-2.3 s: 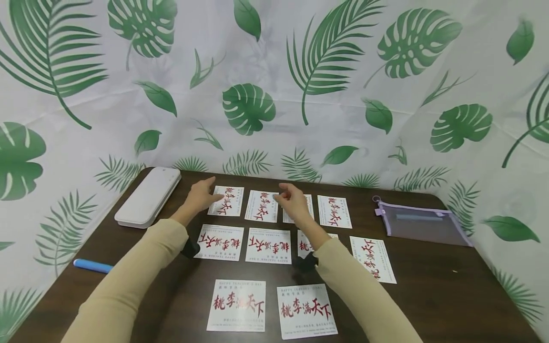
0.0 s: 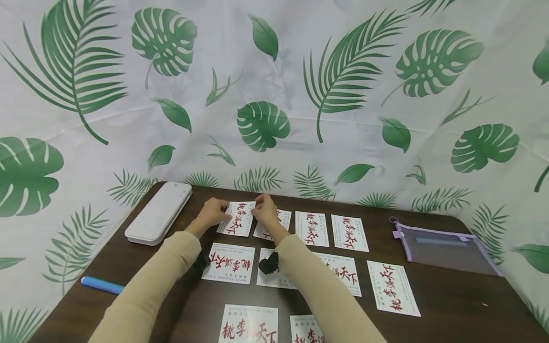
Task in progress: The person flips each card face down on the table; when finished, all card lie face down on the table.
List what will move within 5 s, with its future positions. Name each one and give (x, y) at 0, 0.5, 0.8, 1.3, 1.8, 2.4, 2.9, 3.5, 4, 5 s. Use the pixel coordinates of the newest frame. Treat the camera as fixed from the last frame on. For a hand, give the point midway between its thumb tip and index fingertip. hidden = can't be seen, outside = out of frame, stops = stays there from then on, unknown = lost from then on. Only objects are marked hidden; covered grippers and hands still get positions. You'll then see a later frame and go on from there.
white card with red calligraphy: (237, 218) (239, 218) (243, 216) (247, 202) (245, 195) (237, 203) (229, 216) (227, 219) stops
left hand: (233, 212) (232, 203) (233, 200) (237, 191) (239, 185) (227, 203) (219, 214) (217, 218) (240, 208) (261, 212)
right hand: (256, 205) (258, 205) (261, 204) (240, 213) (257, 199) (255, 207) (245, 220) (244, 225) (286, 209) (287, 212)

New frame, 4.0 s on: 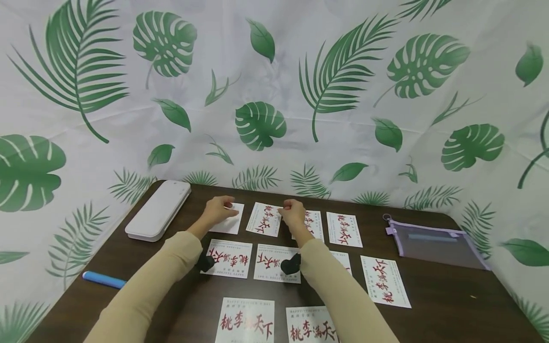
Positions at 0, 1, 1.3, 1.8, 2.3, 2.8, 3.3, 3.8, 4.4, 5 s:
white card with red calligraphy: (264, 219) (267, 217) (266, 216) (271, 214) (272, 203) (270, 200) (272, 198) (267, 213) (264, 220) (264, 221)
left hand: (238, 206) (259, 209) (259, 209) (261, 200) (260, 192) (268, 182) (260, 199) (257, 213) (254, 219) (253, 222)
right hand: (283, 206) (284, 210) (284, 206) (288, 205) (267, 208) (274, 199) (287, 200) (283, 217) (280, 224) (280, 225)

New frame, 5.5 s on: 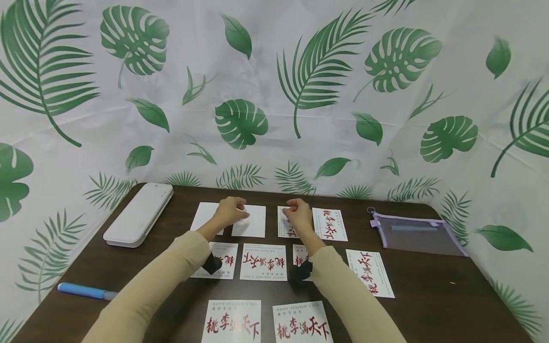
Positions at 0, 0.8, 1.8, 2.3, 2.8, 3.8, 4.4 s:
white card with red calligraphy: (293, 222) (294, 222) (294, 219) (291, 217) (286, 209) (291, 197) (289, 217)
left hand: (250, 210) (282, 214) (283, 217) (279, 204) (276, 195) (278, 196) (280, 219)
right hand: (288, 208) (307, 213) (308, 207) (306, 207) (293, 208) (308, 200) (306, 219)

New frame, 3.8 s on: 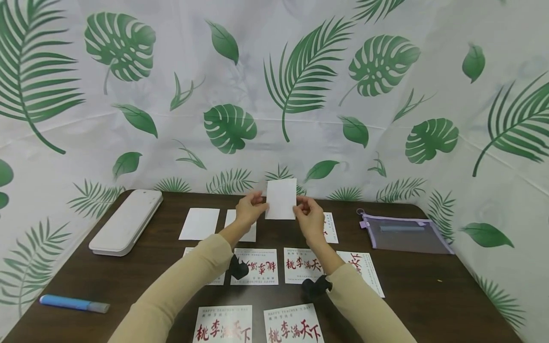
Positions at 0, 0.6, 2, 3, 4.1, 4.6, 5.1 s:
white card with red calligraphy: (280, 199) (280, 220) (281, 226) stops
white card with red calligraphy: (324, 228) (324, 228) (324, 228) (322, 226) (324, 221) (321, 219) (320, 209)
left hand: (268, 199) (270, 222) (279, 219) (311, 222) (312, 210) (309, 203) (314, 198)
right hand: (297, 203) (296, 222) (313, 215) (334, 218) (338, 210) (337, 210) (316, 220)

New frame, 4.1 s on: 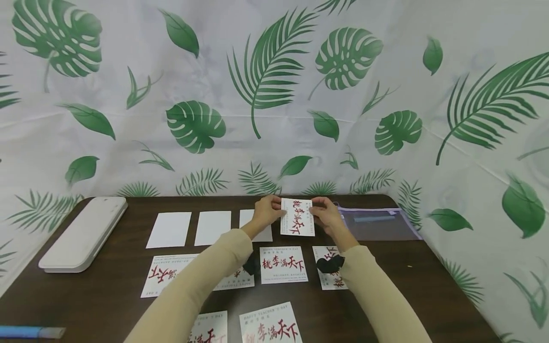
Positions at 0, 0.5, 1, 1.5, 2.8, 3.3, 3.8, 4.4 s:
white card with red calligraphy: (298, 217) (294, 216) (292, 207) (294, 199) (299, 224) stops
left hand: (286, 208) (283, 200) (287, 195) (284, 193) (288, 227) (287, 231) (287, 230) (271, 220)
right hand: (312, 205) (311, 206) (290, 217) (310, 203) (315, 227) (316, 228) (316, 228) (305, 214)

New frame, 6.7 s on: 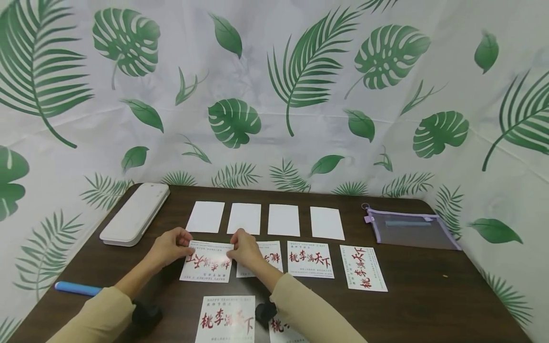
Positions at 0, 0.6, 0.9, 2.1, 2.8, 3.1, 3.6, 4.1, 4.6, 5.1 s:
white card with red calligraphy: (208, 261) (213, 240) (221, 231) (206, 234) (197, 255) stops
left hand: (195, 245) (200, 227) (206, 219) (192, 235) (182, 252) (181, 252) (180, 253) (210, 242) (240, 246) (245, 251)
right hand: (234, 249) (226, 233) (212, 241) (229, 235) (221, 258) (221, 260) (220, 260) (266, 237) (279, 242) (278, 244)

